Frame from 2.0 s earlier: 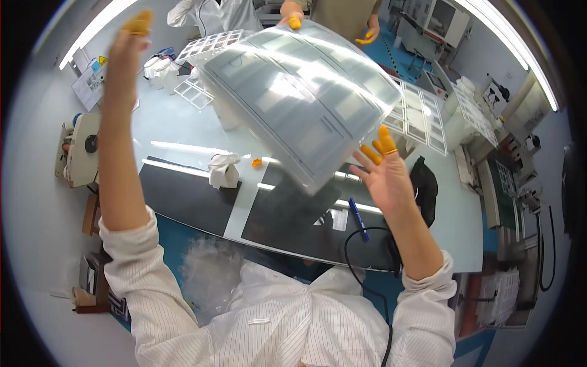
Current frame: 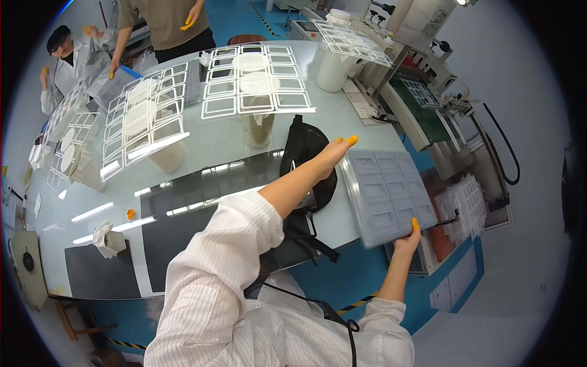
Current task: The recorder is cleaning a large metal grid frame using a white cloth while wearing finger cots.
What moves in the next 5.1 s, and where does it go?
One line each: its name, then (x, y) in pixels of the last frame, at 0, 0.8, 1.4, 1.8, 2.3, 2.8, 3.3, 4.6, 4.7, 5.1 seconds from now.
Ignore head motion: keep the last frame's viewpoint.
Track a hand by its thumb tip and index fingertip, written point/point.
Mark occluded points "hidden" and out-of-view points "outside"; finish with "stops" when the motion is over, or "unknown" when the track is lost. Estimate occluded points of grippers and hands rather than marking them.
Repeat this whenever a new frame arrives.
stack of gray printed plastic sheets: (387, 195) (317, 258) (334, 273) (334, 293) (358, 270) stops
thin batch of printed plastic sheets: hidden hidden hidden hidden hidden hidden hidden hidden (400, 211) (438, 180)
left hand: (354, 144)/(349, 147) (219, 223)/(228, 224) (169, 253)/(169, 248) (169, 252)/(168, 247) (168, 257)/(168, 248) stops
right hand: (416, 221)/(412, 215) (376, 202)/(389, 193) (368, 200)/(385, 191) (366, 193)/(381, 192) (352, 165)/(361, 151) (348, 159)/(357, 148) (351, 179)/(364, 160) (369, 184)/(377, 173) (397, 180)/(404, 171) (499, 208)/(495, 200)

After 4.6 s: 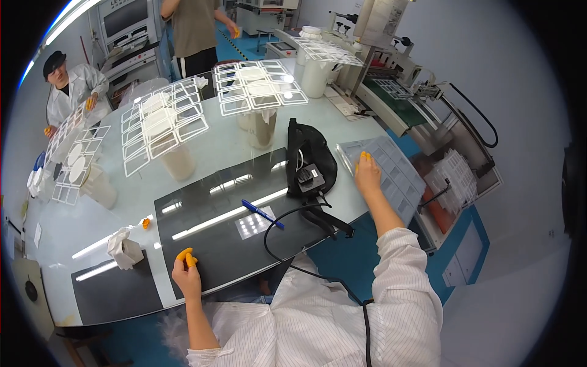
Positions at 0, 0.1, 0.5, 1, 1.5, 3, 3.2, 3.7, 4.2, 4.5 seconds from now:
thin batch of printed plastic sheets: hidden (395, 176) (420, 143) (399, 178) (396, 172) (382, 172) (380, 173) (375, 176) (382, 178) (382, 178)
right hand: (362, 163)/(367, 153) (385, 152)/(390, 143) (477, 150)/(473, 146) (446, 180)/(439, 175) (431, 141)/(437, 141) (367, 194)/(371, 186) (369, 195)/(373, 187) (386, 179)/(388, 179) (367, 210)/(370, 196) (377, 202)/(376, 192)

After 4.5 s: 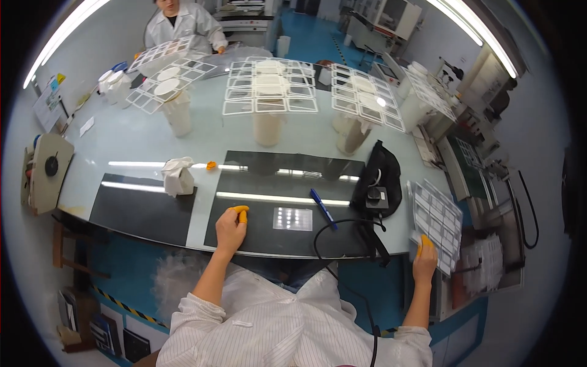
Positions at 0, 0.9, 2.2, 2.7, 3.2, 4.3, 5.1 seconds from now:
clear sheet with gray grid frame: (437, 228) (365, 191) (254, 248) (260, 256) (262, 256) (265, 260) (267, 254)
left hand: (242, 218)/(242, 213) (295, 178)/(324, 168) (289, 189)/(278, 187) (291, 186)/(276, 186) (284, 191)/(277, 185) (285, 184)/(281, 186) (293, 243)/(288, 238)
right hand: (422, 247)/(425, 238) (344, 291)/(344, 283) (323, 250)/(320, 225) (321, 253)/(317, 230) (320, 253)/(315, 234) (317, 253)/(313, 244) (318, 217)/(316, 208)

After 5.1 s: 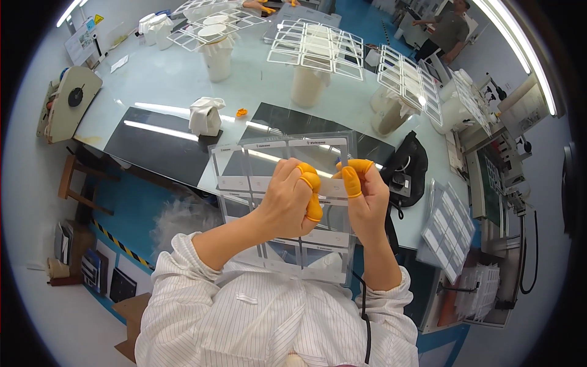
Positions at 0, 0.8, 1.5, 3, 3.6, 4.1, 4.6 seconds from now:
clear sheet with gray grid frame: (284, 204) (358, 96) (366, 103) (381, 142) (383, 141) (391, 142) (404, 145)
left hand: (314, 199)/(311, 191) (189, 282)/(186, 281) (209, 270)/(209, 273) (262, 153)/(272, 136) (267, 172)/(279, 158) (276, 187)/(284, 180) (282, 187)/(289, 184)
right hand: (348, 177)/(346, 168) (487, 99)/(482, 85) (502, 98)/(495, 86) (481, 133)/(473, 122) (490, 146)/(487, 133) (506, 165)/(500, 149) (516, 180)/(509, 163)

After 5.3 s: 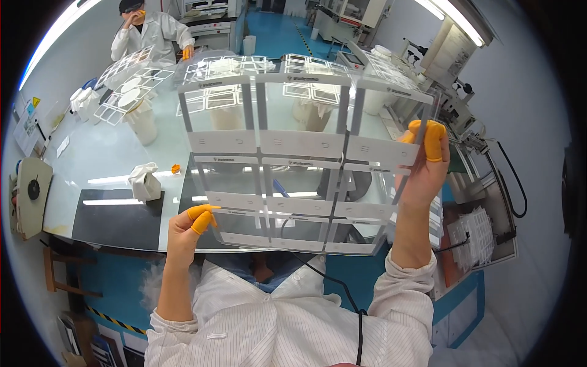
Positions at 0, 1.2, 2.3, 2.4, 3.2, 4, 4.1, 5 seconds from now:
clear sheet with gray grid frame: (301, 161) (272, 146) (262, 165) (256, 168) (238, 150) outside outside (242, 14)
left hand: (207, 216)/(212, 210) (181, 196)/(183, 182) (239, 79)/(229, 47) (246, 57)/(238, 25) (251, 132)/(238, 134) (191, 306)/(189, 315) (195, 304)/(192, 311) (143, 189)/(142, 185)
right hand: (438, 135)/(423, 122) (363, 91)/(363, 77) (372, 122)/(372, 110) (365, 130)/(362, 118) (337, 96)/(334, 94) unknown

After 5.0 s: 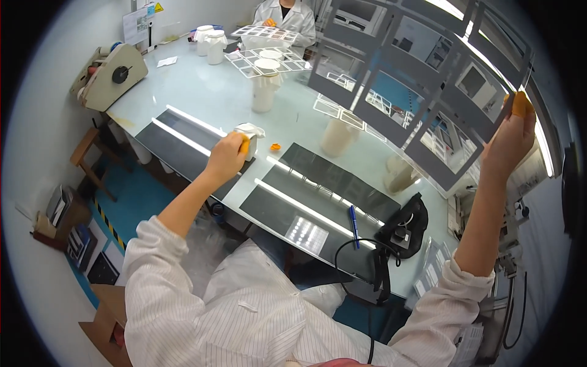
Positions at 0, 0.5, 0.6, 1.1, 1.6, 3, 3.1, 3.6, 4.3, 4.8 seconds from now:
clear sheet with gray grid frame: (417, 73) (425, 84) (427, 85) (427, 97) (428, 92) (429, 39) (426, 31) (410, 13) (390, 15) (416, 33)
white cloth: (249, 139) (250, 139) (258, 135) (264, 205) (270, 200) (248, 147) (253, 148) (418, 168) (411, 172) (403, 231)
left hand: (245, 146)/(246, 142) (262, 123)/(258, 123) (263, 120)/(264, 124) (251, 174)/(253, 168) (270, 183)/(267, 181) (232, 137)/(241, 130) (248, 128)/(261, 116) (409, 129)/(428, 120) (441, 133)/(441, 93) (405, 216)/(430, 207)
right hand: (517, 105)/(515, 92) (515, 124)/(514, 105) (516, 126)/(516, 108) (519, 122)/(516, 115) (521, 124)/(519, 116) (548, 108)/(547, 98) unknown

